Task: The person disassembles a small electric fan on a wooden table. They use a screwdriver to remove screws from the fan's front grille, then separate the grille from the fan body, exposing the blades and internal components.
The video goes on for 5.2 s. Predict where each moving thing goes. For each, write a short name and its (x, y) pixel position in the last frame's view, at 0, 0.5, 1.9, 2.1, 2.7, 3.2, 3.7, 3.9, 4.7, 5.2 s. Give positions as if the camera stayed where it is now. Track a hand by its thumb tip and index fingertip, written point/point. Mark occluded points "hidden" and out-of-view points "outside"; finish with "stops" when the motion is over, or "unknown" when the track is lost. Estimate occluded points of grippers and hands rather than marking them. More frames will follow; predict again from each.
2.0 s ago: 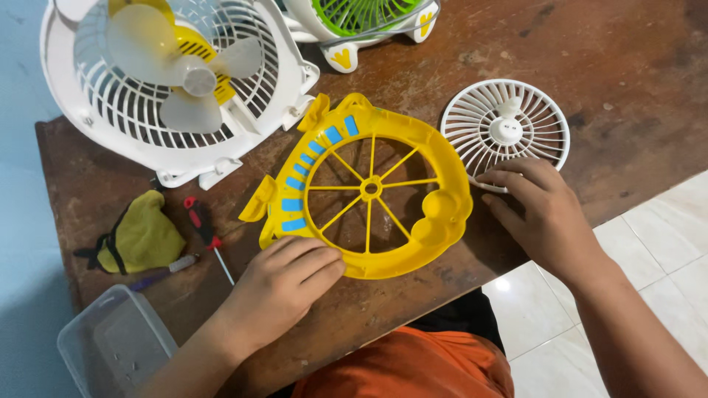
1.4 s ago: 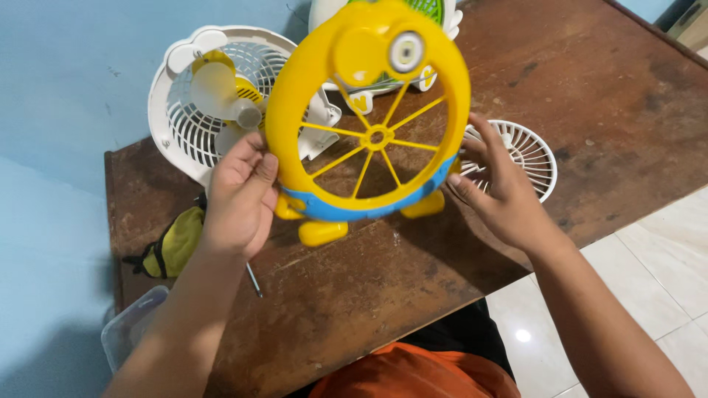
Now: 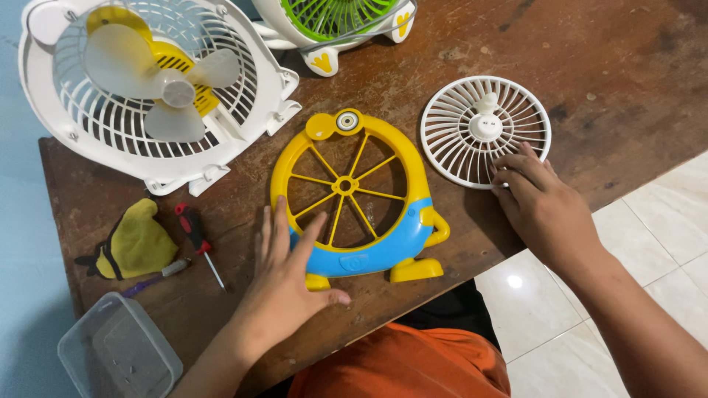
yellow and blue cartoon fan front frame: (346, 197) (352, 190) (451, 145) (465, 137) (483, 110) (455, 112) stops
round white fan grille: (486, 130) (505, 122) (452, 133) (464, 125) (481, 99) (425, 110) stops
white fan body with blades: (160, 88) (160, 88) (160, 88) (160, 88) (160, 88) (160, 88) (160, 88) (163, 100) (184, 123) (238, 189)
left hand: (345, 301)/(323, 212) (348, 280)/(331, 212) (431, 222)/(391, 130) (446, 209)/(408, 119) (476, 186)/(447, 97) (273, 193)/(246, 168) (51, 169)/(15, 144) (60, 152)/(59, 136) (62, 156)/(66, 149) (100, 193)/(130, 199)
right hand: (499, 191)/(499, 176) (514, 183)/(514, 175) (480, 192)/(479, 177) (496, 187)/(488, 167) (507, 176)/(505, 154) (375, 183)/(367, 164) (254, 29)/(244, 23) (219, 10)/(215, 19) (243, 40)/(243, 43) (307, 92)/(306, 106)

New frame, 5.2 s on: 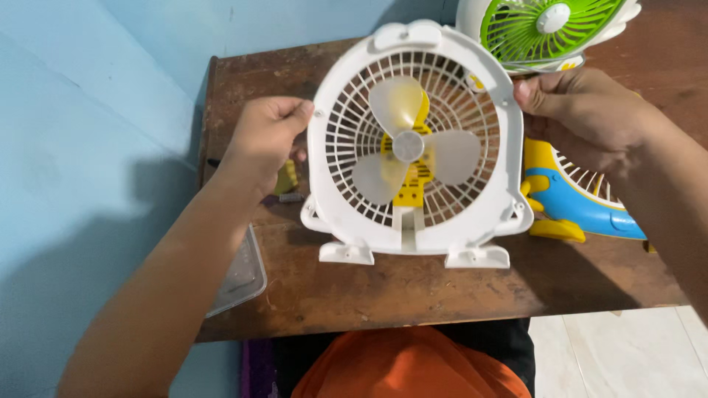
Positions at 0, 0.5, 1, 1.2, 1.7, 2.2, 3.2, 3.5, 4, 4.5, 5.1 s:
white fan body with blades: (412, 147) (410, 163) (412, 168) (415, 168) (415, 169) (413, 172) (408, 164) stops
left hand: (313, 103)/(326, 119) (324, 121)/(334, 137) (327, 124)/(337, 142) (325, 125)/(337, 140) (320, 134)/(338, 139) (322, 128)/(338, 142) (322, 128)/(334, 136) (301, 150)/(301, 149) (292, 146)/(291, 145) (326, 88)/(326, 86) (336, 65)/(333, 67)
right hand: (521, 89)/(509, 100) (497, 111)/(483, 128) (496, 116)/(479, 130) (499, 116)/(478, 134) (494, 132)/(472, 136) (483, 128)/(467, 138) (417, 121)/(421, 117) (345, 135)/(342, 124) (379, 63)/(378, 57) (411, 41)/(412, 43) (379, 44)/(364, 45)

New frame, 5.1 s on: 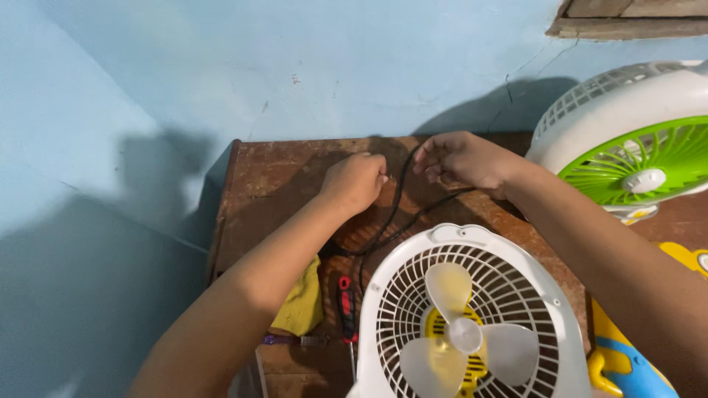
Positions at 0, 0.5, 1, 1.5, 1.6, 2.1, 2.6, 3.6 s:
left hand: (384, 177)/(381, 175) (385, 176)/(385, 175) (386, 189)/(385, 184) (354, 329)/(349, 305) (333, 384)/(329, 358) outside outside outside
right hand: (438, 168)/(421, 164) (424, 154)/(427, 175) (437, 170)/(434, 165) (391, 302)/(390, 284) (380, 369)/(377, 343) outside outside outside

